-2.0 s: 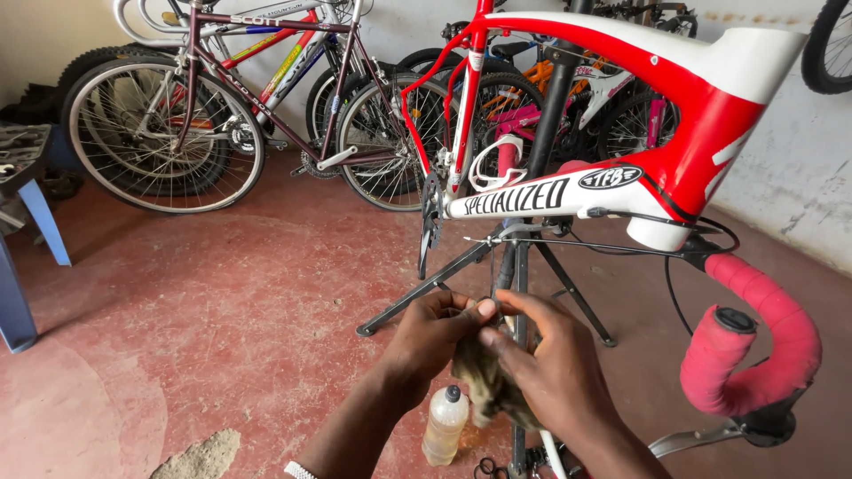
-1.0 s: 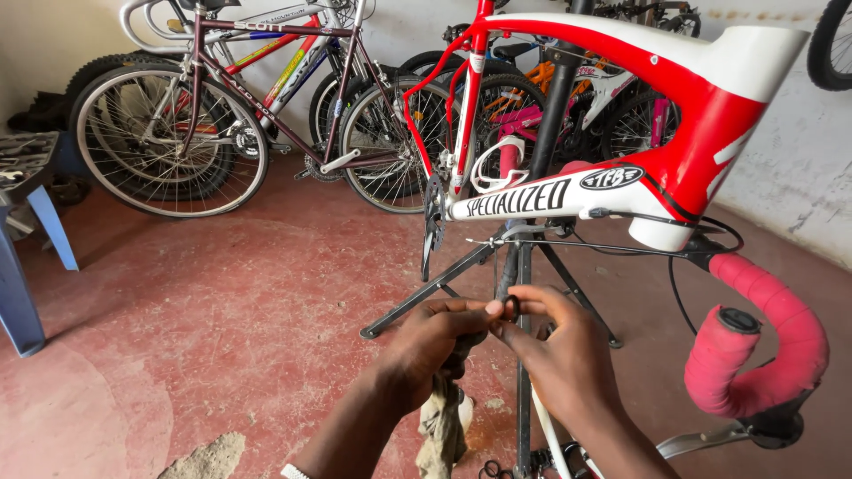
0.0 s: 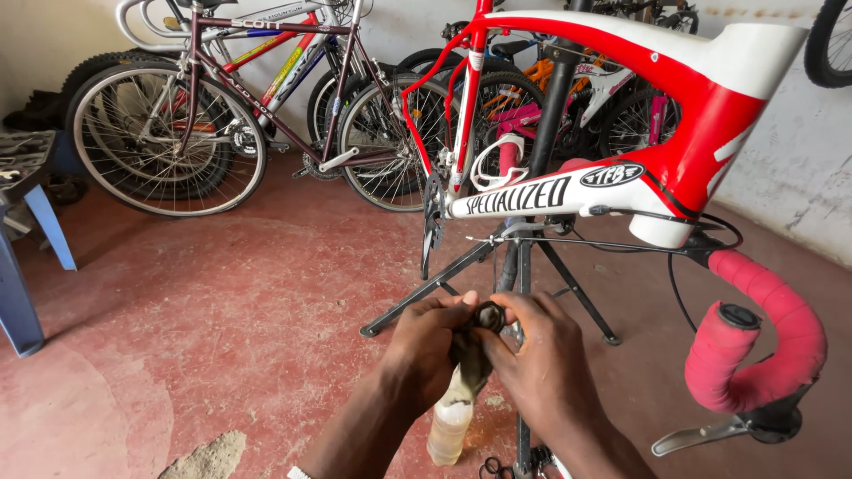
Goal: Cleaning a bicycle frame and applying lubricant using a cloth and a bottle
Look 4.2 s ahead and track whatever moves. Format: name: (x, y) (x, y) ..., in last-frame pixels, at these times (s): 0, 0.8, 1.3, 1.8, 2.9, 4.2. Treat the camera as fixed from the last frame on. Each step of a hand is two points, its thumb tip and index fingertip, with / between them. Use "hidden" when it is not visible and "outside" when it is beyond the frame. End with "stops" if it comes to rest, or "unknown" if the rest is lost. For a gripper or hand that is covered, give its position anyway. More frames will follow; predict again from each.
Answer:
dirty olive cloth rag: (466, 366) (461, 378) (449, 384) (452, 379) (444, 397) (458, 397)
small metal bearing ring: (489, 317) (492, 319) (481, 323) (483, 326) hidden (508, 330)
left hand: (466, 302)/(476, 305) (467, 308)/(476, 312) (467, 303)/(473, 315) (475, 302)/(478, 311) (483, 311)/(481, 316) (473, 310)/(481, 310)
right hand: (488, 344)/(493, 302) (486, 342)/(493, 319) (481, 349)/(480, 307) (484, 350)/(483, 307) (483, 341)/(488, 350) (493, 355)/(479, 309)

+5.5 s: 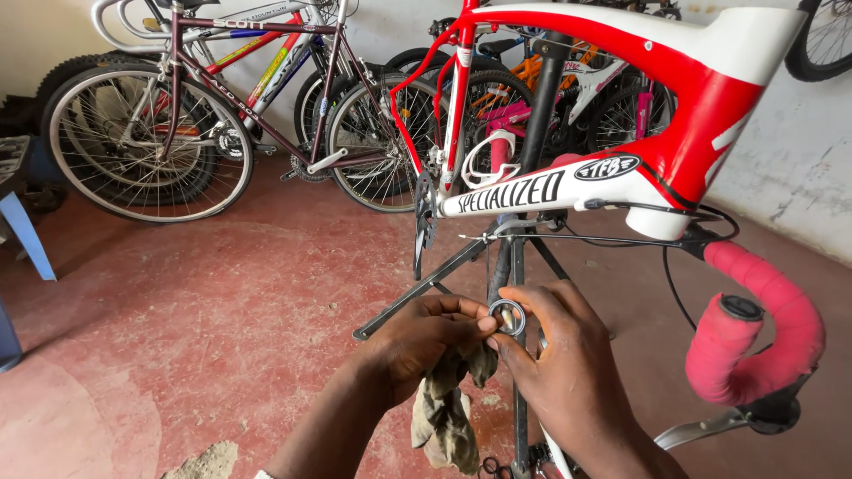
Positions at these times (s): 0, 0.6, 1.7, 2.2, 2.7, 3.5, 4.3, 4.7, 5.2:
dirty olive cloth rag: (447, 406) (461, 409) (460, 405) (461, 418) (458, 428) (461, 432) (467, 434) (469, 437) (494, 398)
small metal bearing ring: (506, 317) (504, 322) (497, 318) (523, 324) (521, 334) (508, 313) (511, 313) (507, 311) (539, 329)
left hand: (487, 321)/(491, 325) (492, 307)/(497, 332) (479, 300)/(494, 315) (517, 350)/(520, 314) (529, 360)/(524, 333) (521, 338)/(519, 311) (531, 345)/(527, 313) (526, 338)/(519, 310) (507, 346)/(509, 300)
right hand: (504, 348)/(506, 296) (495, 349)/(505, 320) (519, 324)/(508, 323) (542, 296)/(529, 330) (527, 303)/(523, 338) (533, 300)/(510, 314) (532, 298)/(520, 319) (532, 297)/(510, 316) (542, 291)/(541, 329)

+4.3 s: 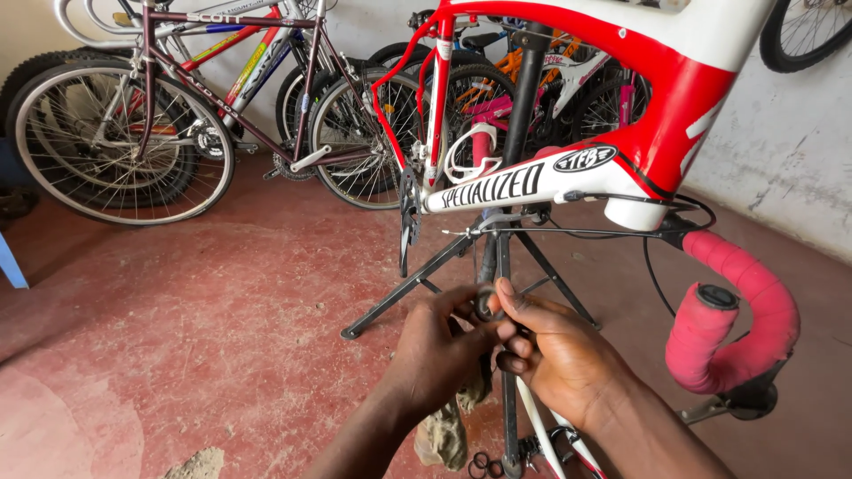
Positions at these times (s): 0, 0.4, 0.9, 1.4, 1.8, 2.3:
dirty olive cloth rag: (446, 426) (448, 428) (473, 389) (472, 401) (452, 386) (433, 404)
small metal bearing ring: (487, 303) (484, 302) (516, 318) (511, 329) (507, 336) (511, 340)
left hand: (506, 334)/(503, 303) (502, 327)/(496, 300) (484, 336)/(486, 290) (482, 316)/(484, 319) (463, 307)/(464, 327) (454, 345)/(446, 329)
right hand: (507, 288)/(496, 310) (508, 287)/(487, 307) (518, 280)/(518, 319) (494, 298)/(483, 324) (512, 305)/(506, 334) (517, 304)/(506, 332)

